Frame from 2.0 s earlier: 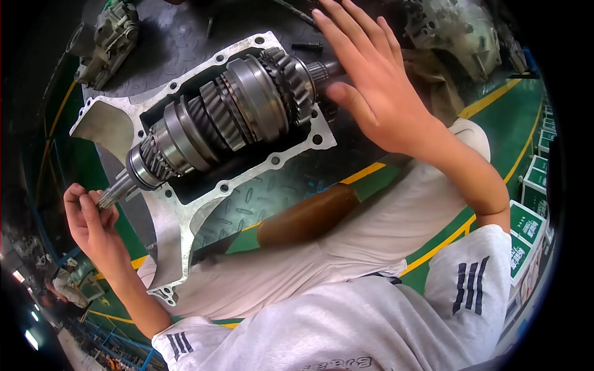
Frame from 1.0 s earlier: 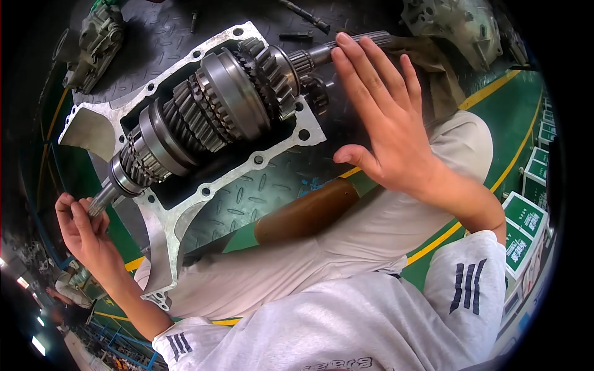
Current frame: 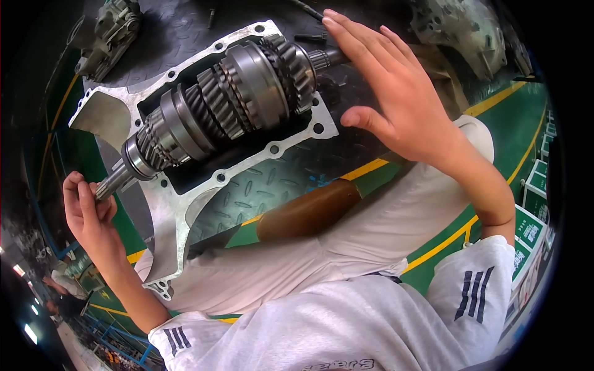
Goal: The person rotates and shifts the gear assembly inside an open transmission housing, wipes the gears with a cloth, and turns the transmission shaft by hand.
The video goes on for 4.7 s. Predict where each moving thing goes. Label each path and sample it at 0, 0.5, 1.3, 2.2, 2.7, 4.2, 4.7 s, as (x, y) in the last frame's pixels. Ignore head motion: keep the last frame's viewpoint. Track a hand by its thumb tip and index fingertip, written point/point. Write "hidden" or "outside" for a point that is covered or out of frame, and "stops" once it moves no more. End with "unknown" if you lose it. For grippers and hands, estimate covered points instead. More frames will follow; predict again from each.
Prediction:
steel transmission shaft with gears: (218, 105) (221, 104) (220, 107) (218, 107) (213, 111) (205, 110) (203, 108)
left hand: (82, 183)/(82, 171) (82, 180)/(81, 172) (80, 183)/(79, 169) (89, 181)/(91, 170) (90, 184)/(94, 170) (80, 193)/(87, 176) (82, 193)/(86, 175)
right hand: (338, 126)/(329, 21) (318, 91)/outside outside outside outside (328, 48)/outside (326, 71)/(310, 5)

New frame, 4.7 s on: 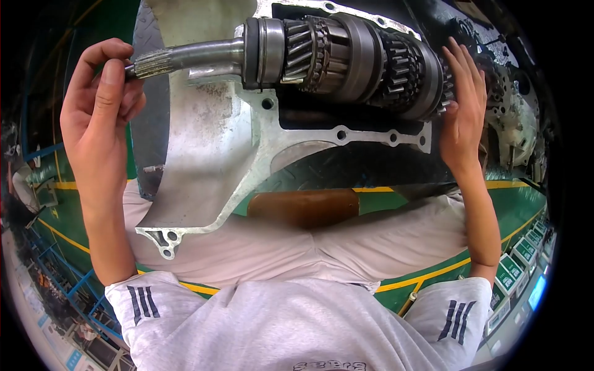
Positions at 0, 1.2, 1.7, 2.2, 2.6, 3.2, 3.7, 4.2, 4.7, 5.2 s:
left hand: (114, 65)/(131, 47) (108, 73)/(124, 60) (101, 75)/(123, 54) (100, 77)/(117, 54) (98, 83)/(111, 56) (88, 83)/(111, 43) (85, 82)/(98, 49) (87, 82)/(107, 52) (85, 81)/(104, 62) (84, 83)/(102, 64)
right hand: (447, 104)/(448, 48) (462, 94)/(452, 34) (457, 99)/(443, 43) (463, 97)/(454, 81) (455, 108)/(455, 91) (457, 114)/(454, 93) (457, 114)/(450, 92) (456, 115)/(457, 95) (455, 110)/(461, 86) (454, 112)/(458, 97)

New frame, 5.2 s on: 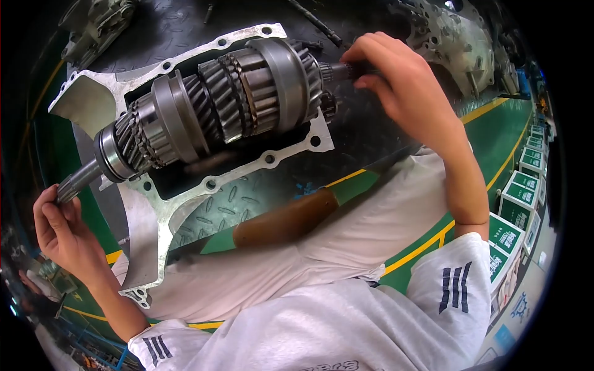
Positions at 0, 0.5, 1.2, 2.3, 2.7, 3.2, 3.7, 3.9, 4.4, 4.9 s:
steel transmission shaft with gears: (221, 102) (220, 105) (214, 105) (208, 106) (211, 106) (208, 108) (217, 102) (210, 101) stops
left hand: (48, 205)/(54, 185) (46, 206)/(53, 185) (50, 199)/(59, 174) (51, 199)/(60, 174) (52, 198)/(59, 175) (47, 204)/(55, 179) (43, 202)/(51, 186) (42, 203)/(53, 188) (40, 204)/(52, 196) (36, 216)/(40, 196)
right hand: (363, 76)/(356, 58) (358, 77)/(343, 42) (372, 76)/(362, 55) (378, 70)/(360, 56) (379, 73)/(364, 55) (355, 78)/(345, 38) (376, 84)/(361, 68) (365, 48)/(364, 82) (381, 65)/(381, 86) (373, 71)/(371, 80)

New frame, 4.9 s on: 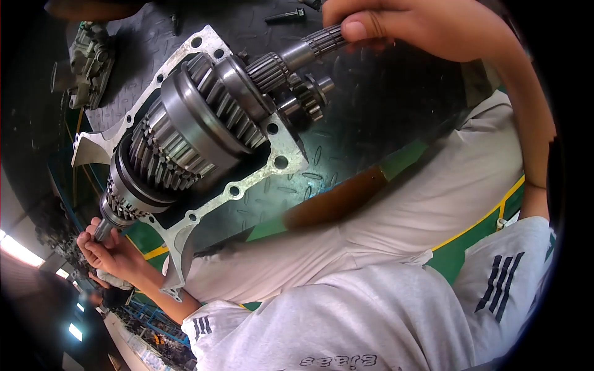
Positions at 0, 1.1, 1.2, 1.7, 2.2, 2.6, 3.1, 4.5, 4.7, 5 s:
steel transmission shaft with gears: (172, 144) (170, 151) (170, 146) (173, 147) (177, 146) (181, 141) (178, 145) (200, 126) (199, 127) (189, 134)
left hand: (86, 246)/(86, 231) (92, 242)/(93, 230) (95, 234)/(95, 224) (100, 222)/(106, 211) (105, 222)/(114, 210) (103, 222)/(114, 208) (103, 221)/(115, 207) (167, 202)/(121, 146) (163, 203)/(119, 150) (137, 196)/(100, 155)
right hand: (346, 39)/(360, 47) (359, 39)/(363, 15) (360, 41)/(361, 8) (344, 27)/(341, 21) (343, 43)/(326, 27) (343, 35)/(342, 27) (356, 37)/(349, 35) (340, 36)/(335, 25) (340, 35)/(335, 26) (363, 54)/(358, 46)

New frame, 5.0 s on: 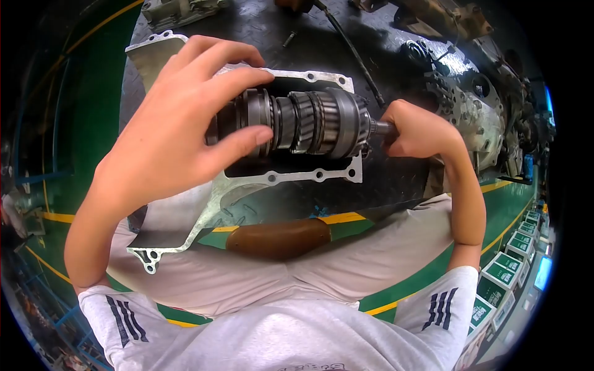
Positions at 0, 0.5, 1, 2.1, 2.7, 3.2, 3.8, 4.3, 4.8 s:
steel transmission shaft with gears: (295, 122) (288, 125) (288, 124) (285, 122) (279, 124) (263, 127) (285, 124) (270, 135) (277, 133)
left hand: (246, 128)/(269, 73) (142, 111)/(147, 93) (131, 119)/(145, 127) (151, 135)/(149, 122) (138, 131)/(147, 127) (127, 124)/(154, 107) (136, 132)/(147, 135) (139, 142)/(143, 144) (142, 140)/(144, 140)
right hand: (395, 145)/(393, 140) (392, 129)/(392, 118) (401, 153)/(407, 141) (393, 129)/(392, 123) (385, 128)/(389, 123) (494, 86)/(397, 56) (391, 137)/(388, 115) (388, 126)/(391, 119) (387, 129)/(390, 123)

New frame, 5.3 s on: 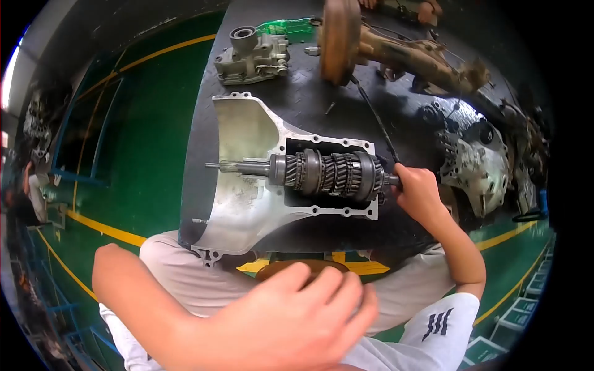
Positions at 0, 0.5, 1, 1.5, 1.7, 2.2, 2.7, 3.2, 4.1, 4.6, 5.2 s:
olive-brown cloth: (449, 199) (449, 199) (446, 210) (445, 209) (446, 213) (448, 226) (350, 190) (375, 179) (361, 172) (344, 172) (336, 167)
left hand: (332, 320)/(363, 289) (454, 337)/(456, 317) (407, 324)/(421, 305) (304, 158)/(327, 120) (212, 122)/(213, 109) (173, 117)/(184, 117) (181, 118)/(195, 120) (193, 118)/(202, 127) (228, 175)/(228, 157) (228, 176)/(226, 159) (223, 178)/(225, 159)
right hand: (396, 187)/(401, 179) (396, 185)/(401, 178) (434, 195)/(437, 172) (445, 214)/(458, 203) (443, 219)/(452, 207) (456, 203)/(453, 200) (355, 236)/(336, 205) (373, 194)/(385, 175) (367, 198)/(363, 145) (345, 201)/(348, 145) (348, 188)/(338, 162)

